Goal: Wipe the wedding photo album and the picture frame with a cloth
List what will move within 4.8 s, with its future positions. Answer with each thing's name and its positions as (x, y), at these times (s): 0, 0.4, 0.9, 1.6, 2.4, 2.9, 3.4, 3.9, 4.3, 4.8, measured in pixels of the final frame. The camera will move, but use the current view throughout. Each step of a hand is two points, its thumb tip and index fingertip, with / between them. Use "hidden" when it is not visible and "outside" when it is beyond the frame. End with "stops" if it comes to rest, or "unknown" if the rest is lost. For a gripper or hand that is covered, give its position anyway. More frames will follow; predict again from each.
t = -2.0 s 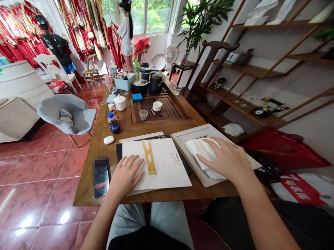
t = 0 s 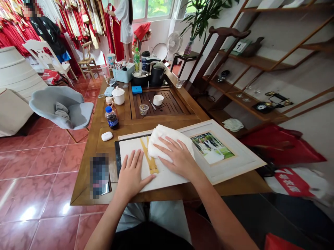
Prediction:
white cloth: (170, 142) (182, 167) (168, 140) (171, 149) (164, 155) (168, 166) (145, 144) (150, 166) (180, 179) (163, 149)
left hand: (154, 175)/(143, 152) (156, 178)/(145, 152) (156, 184)/(143, 152) (154, 184)/(141, 151) (138, 166)/(140, 152) (136, 165)/(139, 152) (124, 160)/(118, 146) (127, 158)/(123, 145) (133, 159)/(132, 148) (140, 164)/(139, 151)
right hand: (160, 156)/(154, 145) (173, 182)/(163, 169) (157, 151)/(152, 139) (172, 162)/(161, 150) (158, 174)/(146, 164) (169, 183)/(155, 168) (137, 160)/(126, 151) (149, 195)/(134, 184) (193, 190)/(177, 175) (150, 166)/(142, 150)

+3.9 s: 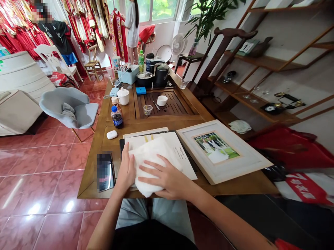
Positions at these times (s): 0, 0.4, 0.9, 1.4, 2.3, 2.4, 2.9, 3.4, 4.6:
white cloth: (154, 163) (184, 175) (167, 147) (173, 163) (176, 152) (181, 158) (175, 140) (184, 162) (192, 162)
left hand: (131, 155)/(128, 143) (137, 157)/(136, 146) (144, 162)/(143, 148) stops
right hand: (153, 190)/(138, 179) (195, 185)/(181, 170) (154, 163)/(146, 147) (163, 182)/(151, 165) (164, 168)/(157, 153) (169, 174)/(160, 158) (164, 154)/(157, 141) (175, 178)/(165, 162) (174, 176)/(168, 162)

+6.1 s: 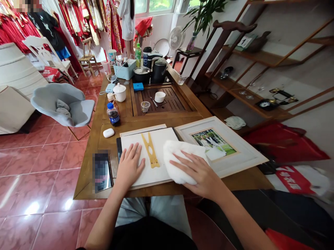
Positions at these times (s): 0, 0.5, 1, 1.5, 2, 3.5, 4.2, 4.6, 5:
white cloth: (185, 160) (162, 144) (167, 141) (172, 165) (168, 134) (180, 150) (166, 177) (193, 167) (170, 175)
right hand: (180, 176)/(169, 161) (151, 161)/(140, 150) (157, 156)/(147, 146) (164, 189)/(152, 175) (157, 148)/(148, 138) (172, 166)/(163, 154) (146, 203)/(141, 182) (175, 183)/(168, 168) (151, 197)/(146, 179)

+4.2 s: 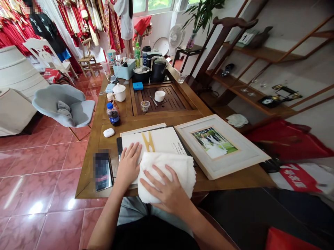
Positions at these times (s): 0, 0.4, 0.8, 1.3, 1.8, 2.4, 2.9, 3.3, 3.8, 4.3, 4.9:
white cloth: (166, 176) (193, 165) (170, 173) (193, 160) (184, 147) (238, 143) (224, 142) stops
white wedding photo album with gold ornament: (155, 152) (155, 152) (155, 152) (155, 152) (155, 152) (156, 152) (156, 153) (158, 153) (159, 154) (158, 155) (165, 165)
left hand: (139, 160)/(142, 146) (143, 158)/(143, 145) (143, 158)/(143, 145) (143, 158)/(143, 145) (141, 156)/(140, 143) (141, 156)/(140, 143) (142, 156)/(142, 145) (123, 155)/(131, 146) (123, 157)/(134, 154) (124, 161)/(134, 160) (124, 175)/(137, 174)
right hand: (146, 202)/(142, 181) (175, 182)/(169, 166) (152, 196)/(146, 178) (179, 174)/(171, 161) (169, 158)/(162, 148) (246, 145)/(243, 129) (204, 150)/(201, 139) (191, 152)/(178, 147) (184, 150)/(174, 149) (183, 152)/(172, 150) (190, 163)/(177, 160)

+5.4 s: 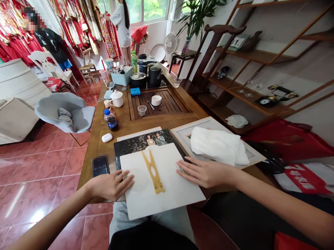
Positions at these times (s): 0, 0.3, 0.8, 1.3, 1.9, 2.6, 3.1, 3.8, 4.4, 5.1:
white cloth: (218, 146) (218, 146) (218, 146) (218, 146) (218, 146) (218, 146) (218, 146) (218, 146) (218, 144) (269, 149)
white wedding photo album with gold ornament: (159, 178) (159, 175) (159, 175) (159, 176) (172, 183) (154, 154) (153, 154) stops
light wooden picture frame with wedding photo: (213, 146) (213, 146) (213, 146) (213, 146) (213, 146) (213, 146) (213, 146) (213, 146) (213, 146) (206, 143)
left hand: (123, 188)/(133, 184) (124, 185)/(134, 179) (126, 191)/(136, 183) (127, 189)/(135, 184) (113, 188)/(123, 180) (127, 149)/(128, 153) (124, 154)/(124, 149) (122, 152)/(125, 152) (160, 133)/(159, 133) (189, 130)/(186, 126)
right hand: (191, 176)/(178, 171) (189, 171)/(176, 169) (196, 180)/(175, 169) (187, 177)/(175, 171) (216, 183)/(197, 171) (164, 137)/(166, 134) (165, 140)/(166, 137) (165, 139)/(166, 134) (195, 146)/(199, 135) (270, 157)/(275, 152)

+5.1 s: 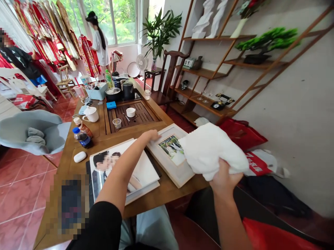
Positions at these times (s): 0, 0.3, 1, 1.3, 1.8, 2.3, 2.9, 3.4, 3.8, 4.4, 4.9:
white cloth: (213, 150) (218, 157) (227, 167) (173, 180) (153, 189) (156, 188) (174, 165) (125, 166) (127, 165) (131, 159) (128, 172)
light wooden picture frame with wedding photo: (175, 149) (174, 148) (169, 144) (133, 160) (125, 168) (121, 168) (122, 171) (122, 174) (123, 172) (126, 172) (126, 172)
right hand: (214, 157)/(218, 152) (233, 163)/(228, 155) (245, 165)/(227, 156) (188, 173)/(186, 169) (167, 182)/(166, 178) (169, 185)/(169, 178) (172, 175)/(170, 160) (132, 180)/(119, 165) (140, 178)/(122, 173) (138, 177)/(124, 170) (138, 185)/(124, 178)

